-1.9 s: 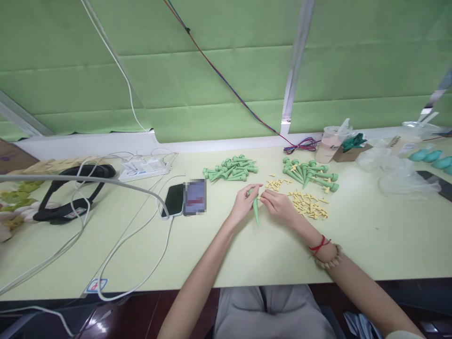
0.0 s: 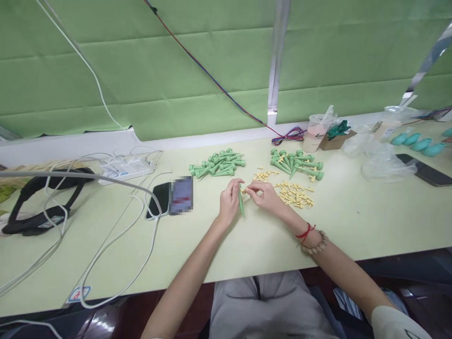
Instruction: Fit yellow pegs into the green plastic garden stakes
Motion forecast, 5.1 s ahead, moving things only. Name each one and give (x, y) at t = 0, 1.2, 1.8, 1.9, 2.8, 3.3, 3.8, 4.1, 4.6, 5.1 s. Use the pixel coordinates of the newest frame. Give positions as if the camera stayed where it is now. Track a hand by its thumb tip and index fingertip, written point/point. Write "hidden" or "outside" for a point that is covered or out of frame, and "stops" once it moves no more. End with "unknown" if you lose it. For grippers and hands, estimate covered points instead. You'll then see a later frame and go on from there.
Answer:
green plastic garden stake: (241, 201) (235, 194) (233, 196) (232, 197) (232, 188) (236, 193) (232, 188) (231, 188) (231, 188) (234, 190)
small yellow peg: hidden hidden hidden (267, 179) (243, 187) (243, 189) stops
left hand: (237, 183)/(244, 183) (228, 176)/(235, 180) (230, 180)/(237, 181) (230, 180)/(239, 182) (227, 177)/(234, 182) (231, 178)/(236, 182) (234, 179)/(239, 184) (235, 179)/(239, 184) (235, 179)/(239, 184) (239, 184)/(240, 186)
right hand: (246, 189)/(245, 196) (271, 178)/(268, 173) (269, 183)/(267, 182) (268, 181)/(266, 179) (248, 188)/(247, 175) (246, 190)/(246, 176) (245, 188)/(242, 180) (244, 189)/(245, 196) (244, 191)/(245, 192) (241, 192)/(243, 195)

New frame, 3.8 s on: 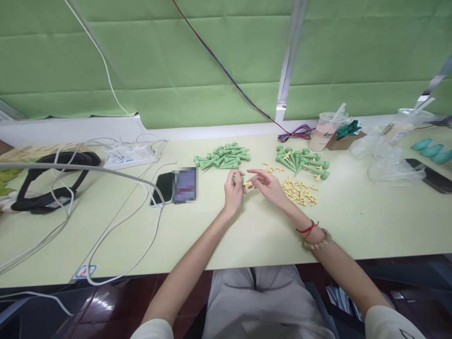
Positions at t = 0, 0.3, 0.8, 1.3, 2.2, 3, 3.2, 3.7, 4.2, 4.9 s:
green plastic garden stake: (237, 180) (236, 181) (235, 180) (238, 182) (239, 193) (240, 193) (235, 183) (240, 194) (237, 184) (237, 186)
left hand: (240, 172)/(243, 177) (240, 172)/(244, 177) (241, 172)/(244, 177) (244, 177)/(245, 179) (239, 173)/(244, 178) (242, 176)/(246, 181) (240, 175)/(243, 179) (244, 176)/(247, 186) (243, 175)/(245, 179) (240, 179)/(244, 179)
right hand: (250, 181)/(247, 173) (249, 182)/(249, 189) (249, 184)/(249, 185) (246, 185)/(247, 188) (248, 186)/(248, 189) (248, 187)/(249, 193) (248, 185)/(251, 194) (247, 187)/(250, 192) (247, 180)/(252, 194) (247, 189)/(252, 199)

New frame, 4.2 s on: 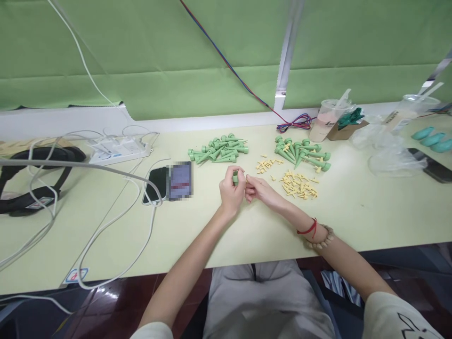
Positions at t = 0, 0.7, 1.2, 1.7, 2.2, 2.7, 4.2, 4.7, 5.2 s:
green plastic garden stake: (235, 179) (234, 182) (238, 178) (237, 175) (238, 176) (239, 178) (241, 173) stops
left hand: (241, 169)/(243, 174) (238, 174)/(242, 174) (237, 168)/(244, 173) (246, 171)/(244, 169) (249, 181)/(247, 170) (250, 185)/(250, 172) (254, 178)/(250, 182) (256, 178)/(253, 180) (255, 180)/(254, 186)
right hand: (246, 175)/(251, 189) (246, 185)/(252, 195) (247, 182)/(249, 188) (246, 179)/(248, 188) (249, 177)/(249, 185) (248, 178)/(250, 186) (252, 174)/(253, 183) (253, 172)/(257, 185) (253, 176)/(260, 185)

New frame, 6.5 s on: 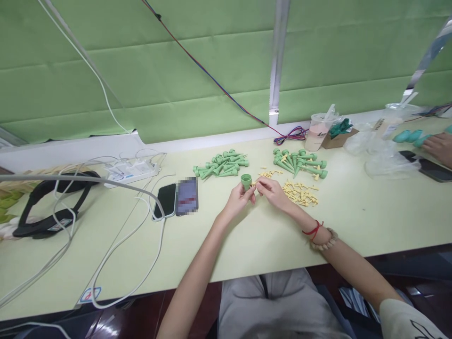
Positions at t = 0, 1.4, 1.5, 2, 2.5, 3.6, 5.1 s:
green plastic garden stake: (246, 184) (288, 161) (287, 162) hidden hidden hidden hidden
left hand: (256, 186)/(254, 190) (246, 188)/(247, 183) (242, 187)/(243, 182) (234, 188)/(231, 179) (233, 182)/(232, 170) (253, 179)/(252, 180) (247, 174)/(253, 183)
right hand: (255, 183)/(258, 192) (288, 159)/(293, 158) (290, 162)/(295, 160) (302, 176)/(305, 170) (292, 172)/(289, 164) (269, 180)/(267, 171) (272, 179)/(275, 176)

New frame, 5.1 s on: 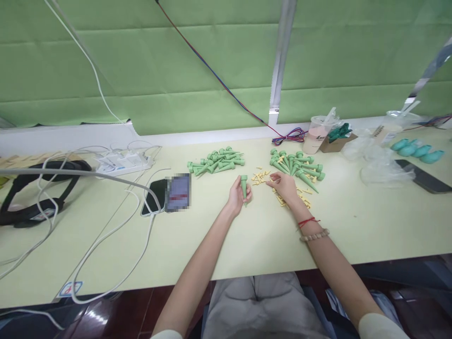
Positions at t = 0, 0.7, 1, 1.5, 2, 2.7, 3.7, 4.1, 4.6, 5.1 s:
small yellow peg: hidden (270, 183) (270, 178) (267, 176) (270, 179) (269, 176) (267, 172) (268, 170) (268, 171) (273, 176)
left hand: (242, 174)/(247, 184) (239, 174)/(246, 185) (239, 175)/(248, 183) (245, 175)/(250, 173) (243, 177)/(250, 176) (247, 178)/(253, 177) (242, 176)/(250, 183) (242, 177)/(253, 178) (243, 176)/(251, 181) (243, 176)/(250, 181)
right hand: (267, 181)/(270, 177) (269, 183)/(269, 177) (269, 180)/(268, 178) (267, 176)/(265, 174) (270, 179)/(268, 179) (268, 176)/(269, 180) (265, 173)/(263, 169) (267, 171)/(266, 170) (267, 170)/(264, 171) (274, 178)/(273, 177)

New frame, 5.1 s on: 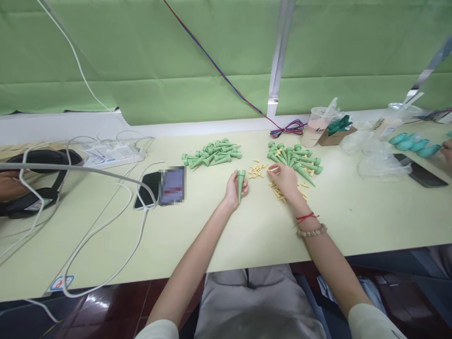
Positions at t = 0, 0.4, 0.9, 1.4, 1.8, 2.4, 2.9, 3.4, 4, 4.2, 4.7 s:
small yellow peg: (270, 169) (264, 169) (269, 162) (269, 166) (260, 164) (262, 165) (266, 164) (261, 161) (250, 172) stops
left hand: (238, 170)/(246, 175) (239, 170)/(247, 171) (240, 169)/(247, 167) (240, 168)/(249, 167) (235, 167)/(248, 167) (235, 167)/(249, 167) (234, 165)/(246, 166) (235, 166)/(246, 170) (240, 165)/(246, 166) (239, 165)/(245, 164) (238, 165)/(242, 164)
right hand: (270, 172)/(270, 171) (265, 171)/(263, 169) (271, 156)/(267, 162) (268, 156)/(268, 164) (263, 165)/(262, 163) (265, 165)/(262, 164) (264, 164)/(263, 160) (264, 163)/(261, 157) (252, 170)/(253, 165) stops

